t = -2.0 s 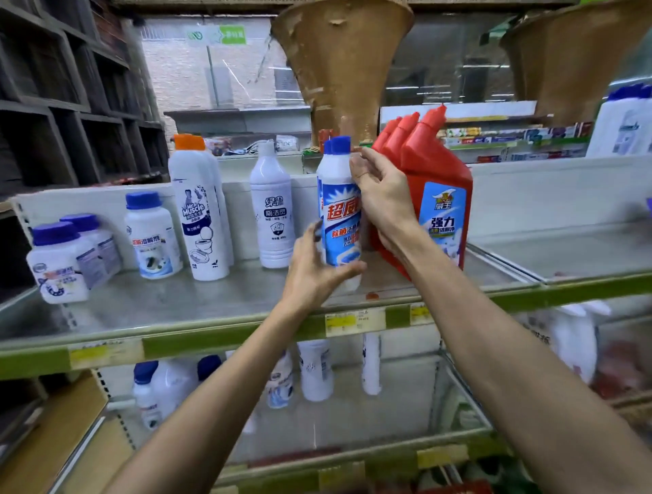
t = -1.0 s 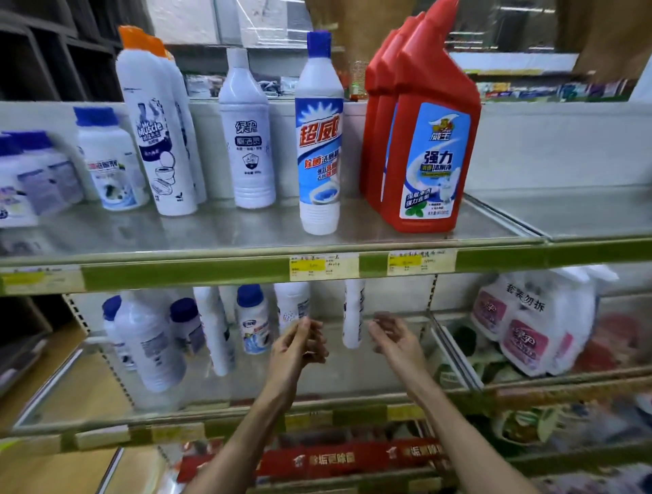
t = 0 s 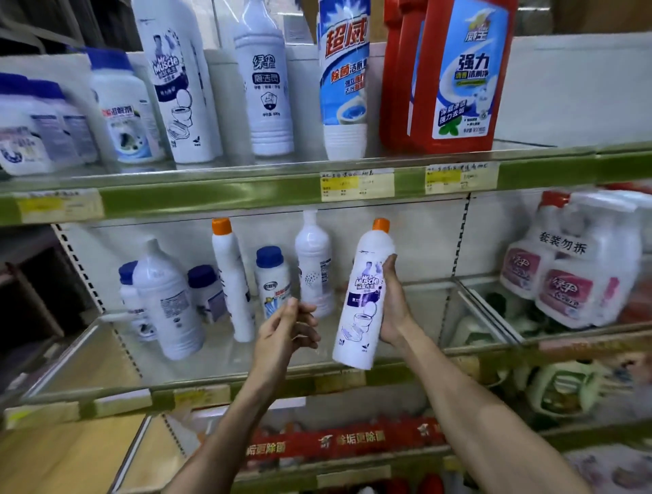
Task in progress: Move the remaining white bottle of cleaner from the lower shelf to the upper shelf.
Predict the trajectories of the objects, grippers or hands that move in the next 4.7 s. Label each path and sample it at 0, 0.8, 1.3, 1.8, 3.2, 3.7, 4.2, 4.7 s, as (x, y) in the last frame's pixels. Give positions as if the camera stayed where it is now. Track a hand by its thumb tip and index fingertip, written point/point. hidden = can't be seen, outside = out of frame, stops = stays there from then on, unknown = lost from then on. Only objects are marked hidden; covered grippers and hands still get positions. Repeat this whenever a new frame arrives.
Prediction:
white Mr Muscle bottle with orange cap: (365, 295) (109, 253) (65, 7) (145, 38) (175, 66) stops
white Mr Muscle bottle with orange cap: (233, 280) (233, 280) (233, 280) (233, 280) (233, 280) (233, 280) (219, 287) (208, 322)
left hand: (293, 300)/(314, 313) (122, 362)/(206, 334) (55, 106)/(131, 140) (154, 107)/(160, 104) (64, 265)/(94, 265) (120, 275)/(161, 289) (101, 296)/(133, 309) (137, 329)/(156, 340)
right hand: (392, 256)/(351, 268) (163, 151)/(124, 231) outside outside (146, 255)/(164, 272) (197, 259)/(242, 237) (192, 281)/(222, 255) (198, 276)/(218, 273)

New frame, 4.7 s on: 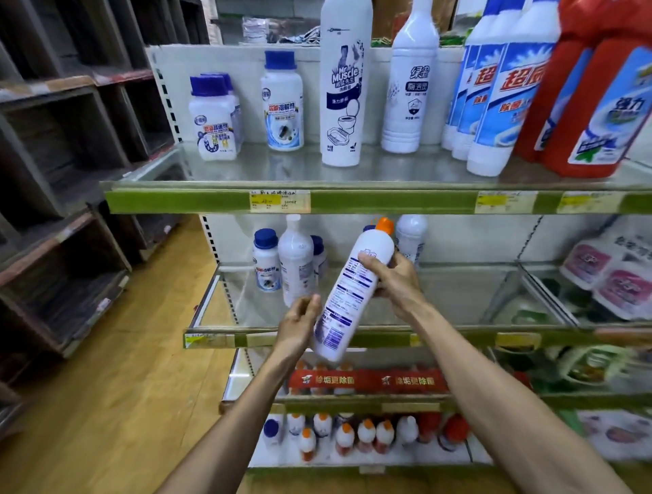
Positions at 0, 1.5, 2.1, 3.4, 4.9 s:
white Mr Muscle bottle with orange cap: (354, 290) (355, 90) (349, 70) (356, 70) (356, 70)
white ribbed bottle with white cap: (296, 263) (296, 263) (296, 263) (296, 263) (201, 186)
left hand: (320, 294)/(327, 302) (356, 135)/(355, 126) (351, 102)/(342, 94) (259, 237)/(273, 242) (151, 215)/(211, 220)
right hand: (358, 258)/(365, 255) outside outside (313, 263)/(313, 261) (162, 118)/(183, 98)

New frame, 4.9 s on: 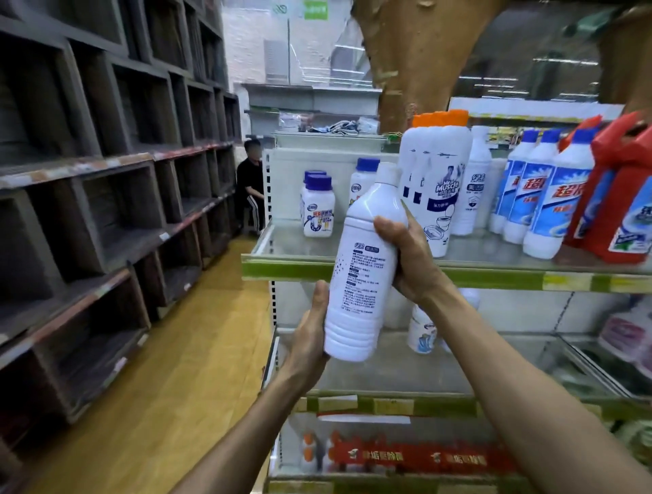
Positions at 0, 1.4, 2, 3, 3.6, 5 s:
white ribbed bottle with white cap: (365, 265) (473, 199) (504, 196) (490, 187) stops
white ribbed bottle with white cap: (466, 306) (466, 306) (466, 306) (466, 306) (466, 306) (484, 348)
left hand: (321, 285)/(357, 289) (479, 242)/(464, 231) (513, 226)/(492, 208) (501, 220)/(485, 204) (456, 261)/(469, 266) (435, 356)/(442, 359)
right hand: (374, 223)/(365, 206) (507, 106)/(479, 125) (527, 132)/(511, 146) (517, 159)/(518, 145) (526, 254)/(519, 257) (484, 329)/(491, 315)

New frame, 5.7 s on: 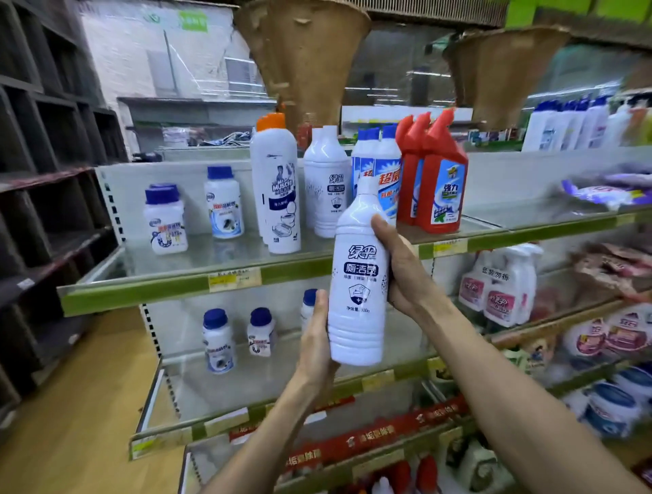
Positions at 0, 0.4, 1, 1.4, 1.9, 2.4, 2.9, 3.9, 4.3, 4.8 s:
white ribbed bottle with white cap: (360, 273) (381, 224) (351, 179) (342, 191) stops
small white bottle with blue cap: (218, 341) (218, 341) (218, 341) (218, 341) (218, 341) (218, 341) (218, 341) (215, 342) (201, 364) (202, 349)
left hand: (323, 293)/(356, 290) (352, 237)/(374, 247) (366, 216)/(352, 200) (360, 221)/(344, 209) (336, 213)/(325, 200) (286, 263)/(298, 265) (222, 304)/(240, 304) (146, 342)/(162, 345) (143, 362)/(156, 362) (163, 348)/(183, 351)
right hand: (368, 220)/(350, 227) (378, 144)/(375, 160) (354, 116)/(358, 140) (343, 130)/(339, 146) (367, 142)/(365, 143) (350, 237)/(348, 245) (276, 310)/(276, 317) (197, 331)/(212, 318) (190, 333)/(206, 331) (187, 295)/(211, 301)

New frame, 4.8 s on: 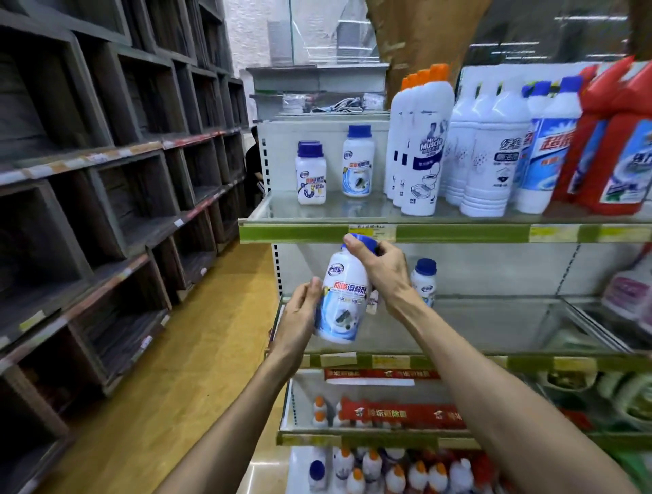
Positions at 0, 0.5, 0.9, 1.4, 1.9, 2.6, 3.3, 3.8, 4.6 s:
small white bottle with blue cap: (344, 289) (362, 222) (365, 159) (362, 169) (360, 166) stops
small square white bottle with purple cap: (372, 300) (372, 300) (372, 300) (372, 300) (372, 300) (372, 300) (372, 300) (370, 290) (389, 299)
left hand: (319, 280)/(332, 287) (334, 216)/(346, 226) (374, 182)/(353, 161) (374, 184)/(353, 170) (371, 179)/(348, 167) (367, 216)/(381, 220) (362, 276)/(370, 280) (352, 281)/(357, 281) (363, 284)/(365, 285)
right hand: (345, 238)/(356, 249) (362, 163)/(372, 183) (357, 105)/(365, 114) (355, 131)/(361, 129) (353, 128)/(357, 130) (419, 201)/(412, 207) (407, 286)/(404, 292) (367, 303)/(383, 279) (397, 296)/(387, 294)

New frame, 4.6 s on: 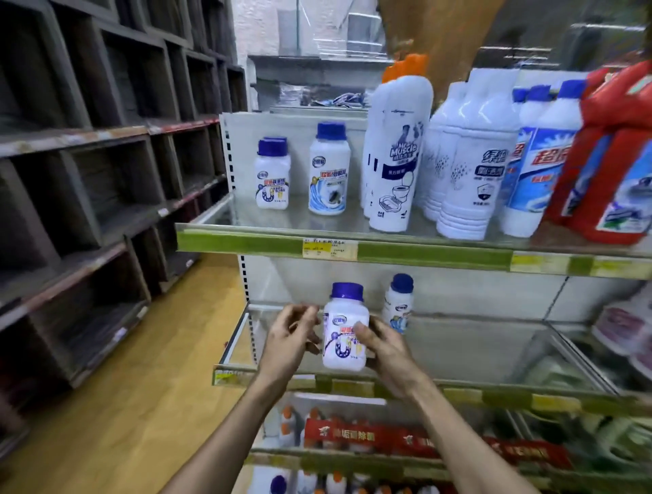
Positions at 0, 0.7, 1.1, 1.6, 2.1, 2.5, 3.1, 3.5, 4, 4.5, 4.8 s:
small square white bottle with purple cap: (345, 327) (319, 185) (262, 171) (265, 182) stops
small white bottle with blue cap: (398, 304) (398, 304) (398, 304) (398, 304) (398, 304) (398, 304) (400, 305) (402, 312) (395, 332) (392, 244) (394, 235)
left hand: (313, 310)/(317, 310) (284, 182)/(291, 172) (234, 154)/(256, 166) (239, 157)/(258, 168) (243, 207)/(264, 225) (336, 278)/(356, 301) (380, 301)/(392, 310) (377, 316)/(387, 321) (407, 379)/(375, 343) (382, 278)/(404, 269) (398, 258)/(401, 251)
right hand: (348, 329)/(346, 320) (328, 178)/(326, 181) (258, 173)/(280, 153) (258, 184)/(277, 163) (313, 214)/(307, 225) (384, 285)/(380, 300) (394, 287)/(401, 278) (397, 297)/(404, 287) (394, 296)/(407, 288) (427, 174)/(408, 184) (423, 162)/(407, 173)

